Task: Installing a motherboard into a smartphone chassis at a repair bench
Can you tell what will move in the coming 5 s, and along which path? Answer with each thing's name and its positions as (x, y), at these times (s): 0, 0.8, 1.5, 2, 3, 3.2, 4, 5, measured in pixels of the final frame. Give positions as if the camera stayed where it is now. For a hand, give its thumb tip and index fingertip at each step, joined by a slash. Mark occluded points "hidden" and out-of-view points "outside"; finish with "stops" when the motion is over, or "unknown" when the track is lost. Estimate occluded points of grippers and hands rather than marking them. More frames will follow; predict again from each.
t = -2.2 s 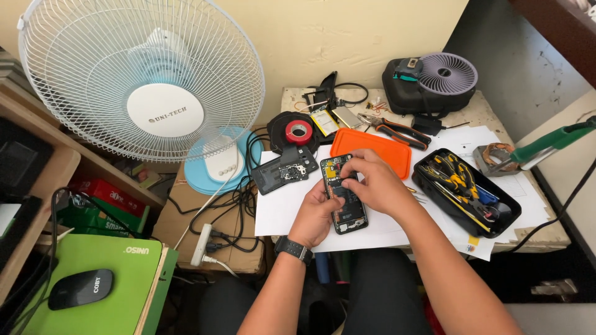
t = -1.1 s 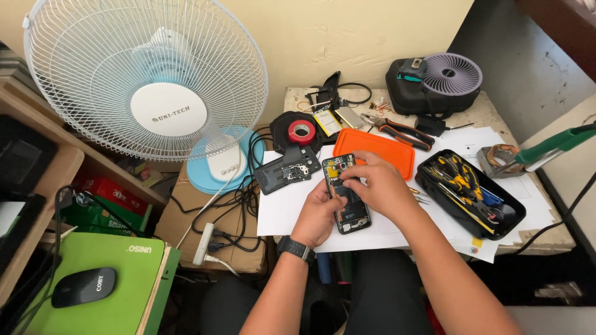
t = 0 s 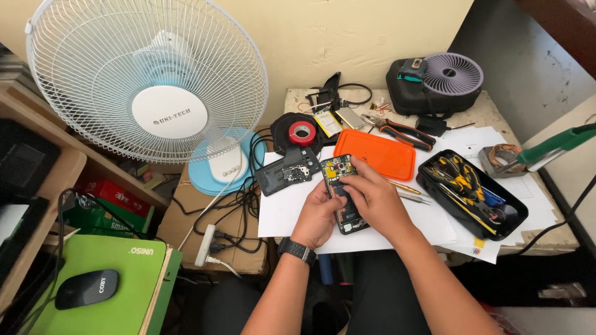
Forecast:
black smartphone with exposed motherboard: (346, 195) (346, 195) (346, 193) (334, 185) stops
left hand: (348, 199)/(347, 179) (348, 201)/(347, 179) (349, 198)/(346, 177) (339, 193)/(333, 168) (338, 199)/(331, 168) (344, 198)/(323, 171) (350, 189)/(331, 171) (352, 196)/(334, 173)
right hand: (348, 186)/(340, 179) (349, 182)/(346, 177) (348, 186)/(348, 166) (335, 223)/(340, 193) (335, 226)/(343, 196) (348, 219)/(346, 196) (351, 198)/(343, 178) (355, 192)/(345, 180)

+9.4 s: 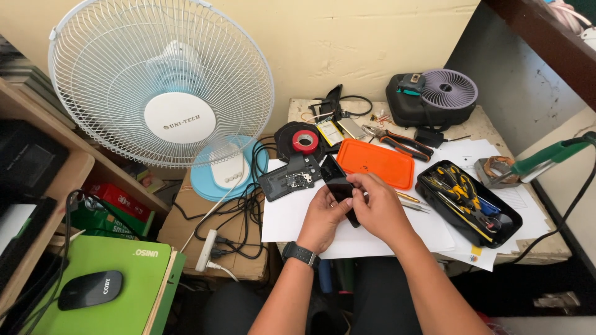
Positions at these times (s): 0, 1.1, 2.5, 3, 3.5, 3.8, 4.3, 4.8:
black smartphone with exposed motherboard: (341, 190) (341, 191) (337, 189) (328, 197) (345, 204) (349, 208) (349, 214) (349, 214)
left hand: (358, 198)/(347, 182) (358, 199)/(344, 181) (322, 184)/(336, 179) (303, 183)/(340, 181) (325, 171)/(341, 198) (334, 178)/(345, 202) (347, 198)/(350, 200) (345, 199)/(348, 197)
right hand: (357, 191)/(350, 180) (357, 193)/(350, 181) (347, 199)/(339, 185) (325, 220)/(322, 211) (356, 189)/(361, 171) (356, 193)/(364, 172) (355, 200)/(362, 176) (355, 201)/(362, 177)

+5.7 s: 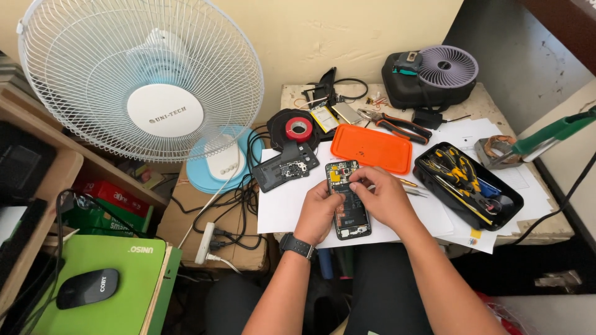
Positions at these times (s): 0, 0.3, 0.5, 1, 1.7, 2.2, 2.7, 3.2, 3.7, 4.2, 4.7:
right hand: (355, 185)/(353, 179) (356, 185)/(354, 179) (355, 187)/(352, 182) (355, 186)/(354, 179) (348, 186)/(343, 181) (349, 185)/(345, 180) (350, 181)/(354, 158) (388, 172)/(379, 166) (372, 176)/(369, 170) (350, 185)/(348, 179) (349, 184)/(359, 161)

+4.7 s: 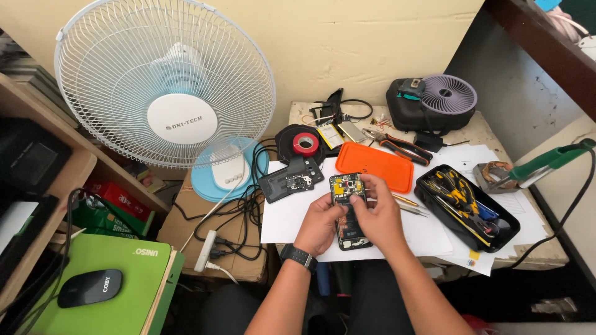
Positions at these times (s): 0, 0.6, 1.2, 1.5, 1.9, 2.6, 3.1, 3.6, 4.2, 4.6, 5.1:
left hand: (353, 207)/(355, 194) (350, 210)/(351, 199) (342, 196)/(342, 183) (343, 198)/(342, 181) (352, 213)/(343, 180) (353, 213)/(345, 179) (344, 204)/(341, 182) (343, 207)/(343, 193) (347, 208)/(346, 197) stops
right hand: (354, 199)/(364, 178) (356, 194)/(361, 177) (361, 197)/(355, 183) (358, 197)/(349, 190) (357, 199)/(365, 179) (355, 197)/(364, 180) (353, 206)/(364, 182) (356, 211)/(372, 188) stops

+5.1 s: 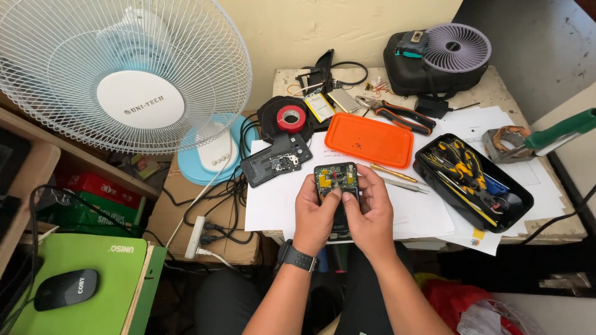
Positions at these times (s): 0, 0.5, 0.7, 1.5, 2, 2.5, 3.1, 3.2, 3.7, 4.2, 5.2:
left hand: (337, 190)/(333, 180) (336, 190)/(333, 178) (336, 189)/(333, 177) (327, 179)/(336, 168) (331, 184)/(336, 172) (330, 185)/(335, 174) (330, 186)/(337, 175) (332, 187)/(336, 174) (331, 187)/(337, 176) (329, 184)/(334, 172) (331, 190)/(336, 176)
right hand: (346, 195)/(360, 166) (346, 195)/(360, 165) (346, 195)/(359, 165) (363, 180)/(360, 163) (348, 183)/(357, 162) (344, 181)/(355, 162) (348, 184)/(360, 163) (349, 184)/(360, 164) (349, 184)/(360, 165) (349, 185)/(359, 165) (345, 188)/(356, 165)

